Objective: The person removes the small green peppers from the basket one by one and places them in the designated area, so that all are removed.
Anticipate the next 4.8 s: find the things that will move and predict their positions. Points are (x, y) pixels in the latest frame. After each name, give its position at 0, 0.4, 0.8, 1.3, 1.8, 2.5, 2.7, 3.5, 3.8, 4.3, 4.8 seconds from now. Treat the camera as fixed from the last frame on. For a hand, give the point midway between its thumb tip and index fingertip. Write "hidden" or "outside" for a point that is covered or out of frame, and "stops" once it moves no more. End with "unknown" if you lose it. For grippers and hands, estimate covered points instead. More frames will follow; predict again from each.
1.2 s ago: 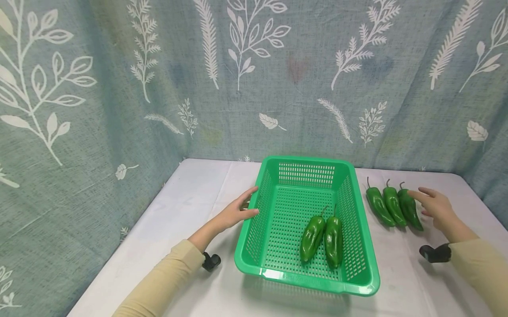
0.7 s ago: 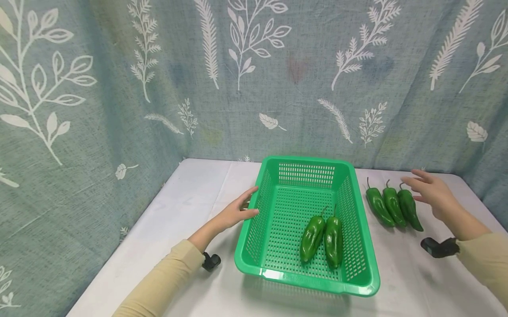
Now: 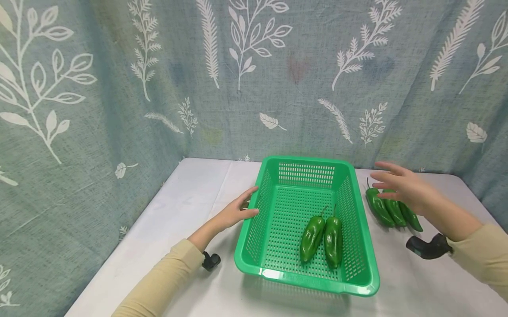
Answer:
green pepper: (312, 237) (312, 237) (312, 237) (312, 237) (308, 243) (306, 246) (306, 246) (304, 243) (303, 236) (304, 221) (314, 207)
right hand: (363, 168) (330, 180) (307, 190) (295, 201) (293, 208) (285, 229) (285, 231) (282, 226) (282, 219) (288, 203) (301, 188)

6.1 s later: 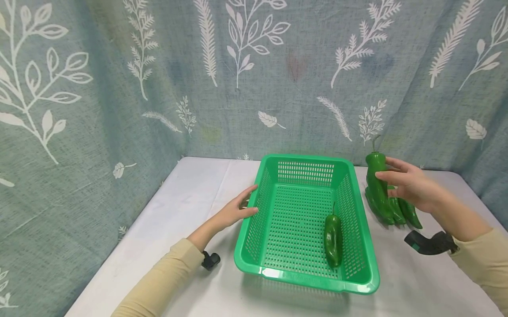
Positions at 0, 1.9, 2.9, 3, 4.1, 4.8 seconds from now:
green pepper: (378, 186) (422, 193) (424, 205) stops
right hand: (371, 165) (415, 177) (417, 191) (417, 193) (417, 197) (423, 189)

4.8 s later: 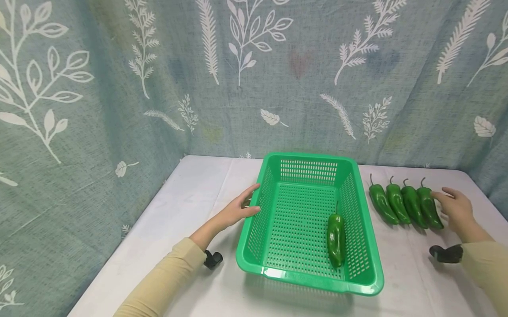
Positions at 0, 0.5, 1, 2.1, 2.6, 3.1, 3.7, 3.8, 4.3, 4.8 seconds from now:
green pepper: (337, 240) (337, 240) (337, 240) (337, 240) (337, 240) (328, 244) (323, 252) (323, 253) (324, 257) (322, 253)
right hand: (428, 188) (407, 173) (367, 166) (309, 179) (307, 197) (301, 209) (294, 230) (293, 234) (293, 241) (293, 236)

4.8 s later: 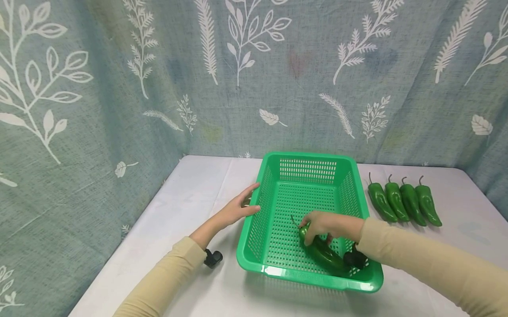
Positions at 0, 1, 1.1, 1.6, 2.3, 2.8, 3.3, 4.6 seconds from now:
green pepper: (321, 252) (320, 226) (321, 224) (340, 217) (377, 199) (402, 197) (418, 206) (447, 207)
right hand: (292, 235) (296, 204) (298, 201) (320, 189) (369, 171) (391, 172) (407, 181) (437, 184)

